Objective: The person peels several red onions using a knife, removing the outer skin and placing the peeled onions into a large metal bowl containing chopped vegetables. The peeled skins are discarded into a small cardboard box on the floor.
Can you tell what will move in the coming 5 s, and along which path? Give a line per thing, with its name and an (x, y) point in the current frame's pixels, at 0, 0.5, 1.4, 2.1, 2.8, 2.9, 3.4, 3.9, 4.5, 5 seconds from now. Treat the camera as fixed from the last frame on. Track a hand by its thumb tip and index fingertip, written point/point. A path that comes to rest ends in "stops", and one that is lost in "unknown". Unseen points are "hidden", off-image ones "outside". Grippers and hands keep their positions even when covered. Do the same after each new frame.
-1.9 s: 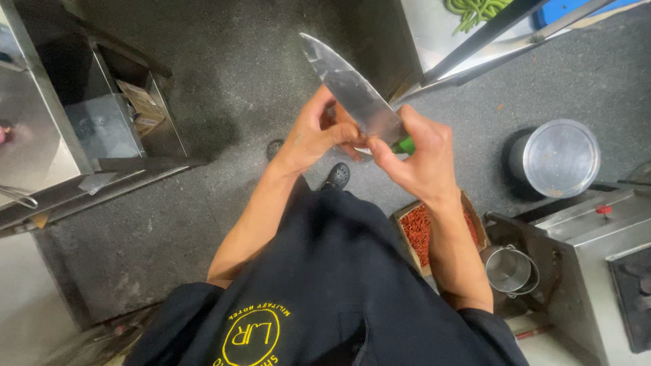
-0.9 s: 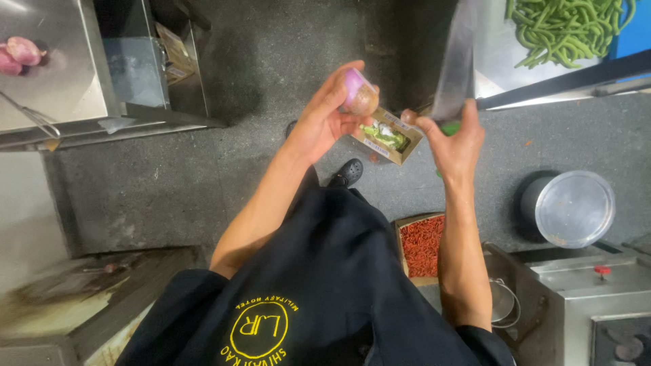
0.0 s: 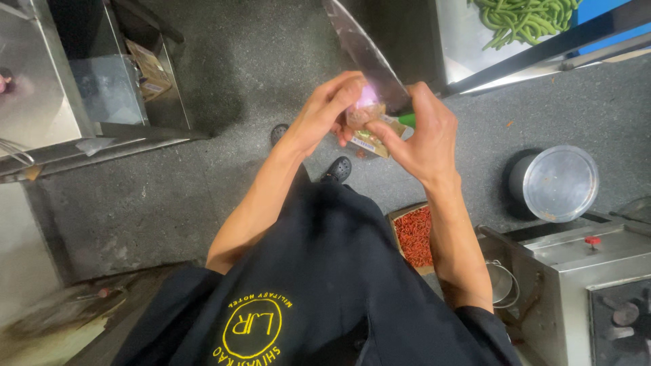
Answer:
chef's knife with green handle: (382, 77) (368, 103) (420, 62) (416, 72) (407, 79) (426, 82) (441, 69) (390, 90) (403, 89) (401, 89)
red onion: (363, 107) (364, 99) (356, 87) (368, 98) (371, 89) (363, 86) (347, 78) (355, 86) (357, 95) (358, 91)
left hand: (355, 86)/(369, 83) (351, 70)/(372, 99) (346, 86)/(360, 66) (353, 87)/(373, 72) (355, 80)/(375, 73) (347, 74)/(369, 72) (330, 77)/(341, 53) (372, 106)/(353, 64) (369, 116)/(349, 75) (358, 109)/(347, 70)
right hand: (367, 125)/(399, 101) (380, 123)/(404, 124) (404, 105)/(416, 89) (372, 122)/(408, 96) (394, 119)/(408, 115) (406, 118)/(413, 109) (411, 102)/(434, 96) (394, 130)/(404, 125) (404, 126)/(417, 130) (399, 126)/(409, 126)

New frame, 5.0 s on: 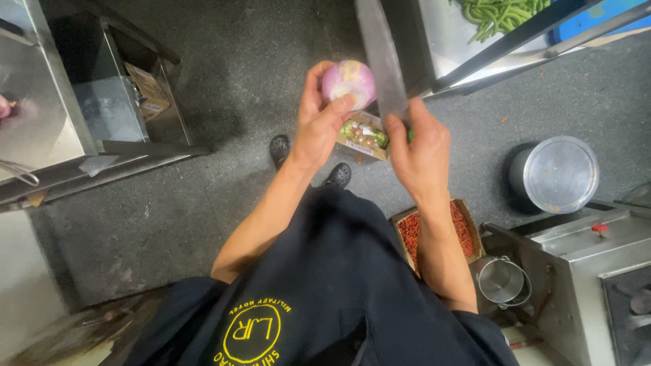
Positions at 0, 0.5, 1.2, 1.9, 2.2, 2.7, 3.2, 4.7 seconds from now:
chef's knife with green handle: (390, 79) (393, 70) (375, 77) (389, 68) (376, 69) (394, 68) (381, 62) (374, 70)
red onion: (349, 85) (350, 95) (346, 93) (347, 91) (347, 90) (338, 82) (345, 82) (337, 79)
left hand: (350, 102)/(336, 67) (349, 108)/(340, 73) (341, 90)/(347, 77) (327, 80)/(349, 73) (327, 80)/(344, 62) (321, 75)/(328, 67) (325, 76)/(338, 56) (328, 86)/(316, 66)
right hand: (391, 114)/(400, 114) (385, 100)/(394, 94) (363, 109)/(384, 101) (364, 109)/(396, 91) (353, 105)/(383, 90) (380, 105)/(386, 98) (350, 102)/(382, 82) (350, 95)/(379, 94)

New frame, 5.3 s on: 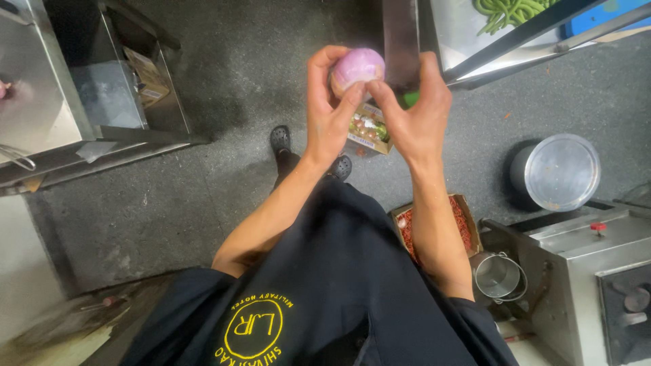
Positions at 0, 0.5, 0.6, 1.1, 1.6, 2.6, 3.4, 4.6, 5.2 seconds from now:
chef's knife with green handle: (403, 56) (386, 56) (404, 53) (289, 26) outside (142, 13) (209, 67) (227, 56) (333, 76)
red onion: (358, 73) (343, 76) (330, 77) (242, 49) (35, 24) outside (21, 114) (44, 120) (44, 120)
red onion: hidden hidden hidden hidden outside outside outside (54, 37) (300, 61)
left hand: (363, 86)/(342, 51) (356, 90)/(329, 46) (348, 90)/(318, 46) (262, 70)/(224, 36) (50, 34)/(22, 11) outside (45, 114)/(44, 108) (42, 29)/(87, 26) (291, 26)/(327, 58)
right hand: (375, 82)/(406, 70) (376, 83)/(392, 82) (384, 82)/(391, 74) (274, 64)/(294, 53) (76, 27)/(93, 21) (140, 38)/(149, 46) (202, 69)/(211, 82) (222, 80)/(222, 80) (322, 96)/(318, 92)

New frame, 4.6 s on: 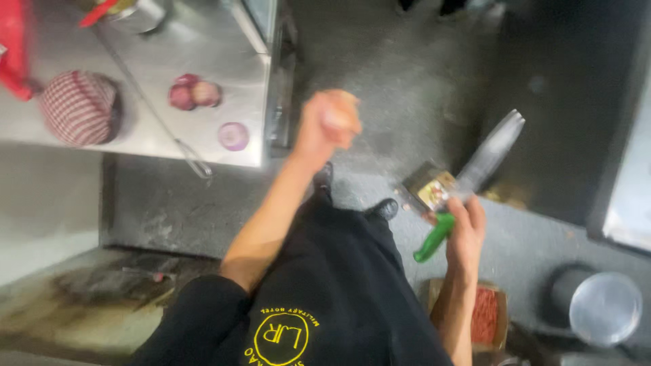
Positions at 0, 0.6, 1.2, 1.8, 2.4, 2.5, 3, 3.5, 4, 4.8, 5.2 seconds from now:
chef's knife with green handle: (469, 181) (591, 263) (628, 298) (607, 285) (630, 287) (638, 296) (630, 302) (641, 312) (635, 305) (638, 282) (633, 276)
red onion: (339, 115) (572, 242) (637, 257) (633, 240) (629, 278) (625, 272) (623, 281) (624, 266) (614, 256) (642, 271) (644, 292)
left hand: (317, 93)/(350, 101) (559, 196)/(571, 230) (626, 212)/(639, 237) (622, 209)/(628, 230) (617, 275)/(617, 246) (621, 252)/(607, 245) (609, 235)/(612, 263) (604, 220)/(618, 237) (591, 219)/(615, 234) (632, 237)/(619, 249) (618, 271)/(617, 254)
right hand: (454, 198)/(447, 193) (576, 277)/(565, 265) (618, 306)/(606, 292) (596, 300)/(582, 288) (610, 300)/(608, 303) (620, 309)/(612, 301) (616, 315)/(604, 300) (628, 319)/(610, 313) (634, 310)/(613, 301) (631, 297)/(596, 275) (627, 282)/(589, 269)

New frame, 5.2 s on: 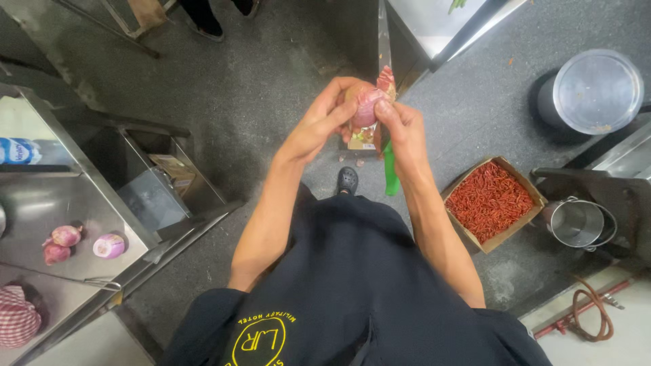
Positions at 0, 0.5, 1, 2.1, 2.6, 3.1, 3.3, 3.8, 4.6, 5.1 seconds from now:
chef's knife with green handle: (387, 91) (417, 90) (415, 88) (382, 105) (381, 104) (365, 121) (409, 88) (385, 85) (396, 86) (433, 77)
red onion: (366, 105) (332, 87) (351, 97) (363, 133) (360, 132) (365, 108) (346, 97) (359, 116) (357, 107) (354, 90)
left hand: (353, 103)/(363, 87) (337, 99)/(327, 74) (353, 112)/(349, 79) (360, 145)/(366, 117) (353, 143)/(359, 117) (361, 131)/(361, 90) (356, 115)/(346, 79) (362, 137)/(366, 98) (375, 125)/(359, 90) (369, 107)/(350, 75)
right hand: (381, 102)/(366, 116) (425, 93)/(418, 111) (412, 94)/(402, 96) (373, 154)/(404, 117) (370, 152)/(402, 117) (380, 141)/(401, 129) (395, 114)/(416, 108) (364, 135)/(396, 89) (376, 109)/(404, 103) (413, 85)/(417, 83)

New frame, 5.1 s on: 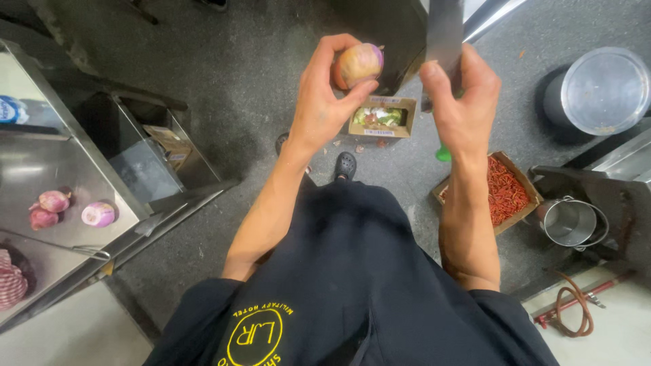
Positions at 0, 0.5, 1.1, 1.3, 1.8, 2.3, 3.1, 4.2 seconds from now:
chef's knife with green handle: (444, 56) (418, 58) (423, 59) (423, 66) (428, 56) (387, 72) (398, 76) (408, 68)
red onion: (359, 65) (375, 68) (376, 69) (375, 72) (319, 52) (347, 62) (357, 70) (370, 75)
left hand: (373, 85)/(356, 49) (383, 89)/(377, 44) (391, 88)/(385, 45) (385, 96)/(383, 61) (327, 69)/(311, 39) (355, 83)/(338, 38) (365, 94)/(349, 47) (372, 92)/(361, 55)
right hand: (422, 64)/(426, 63) (379, 83)/(414, 67) (396, 73)/(416, 62) (393, 82)/(412, 57) (399, 65)/(429, 53) (380, 86)/(392, 90) (392, 91)/(390, 84) (384, 84)/(397, 83)

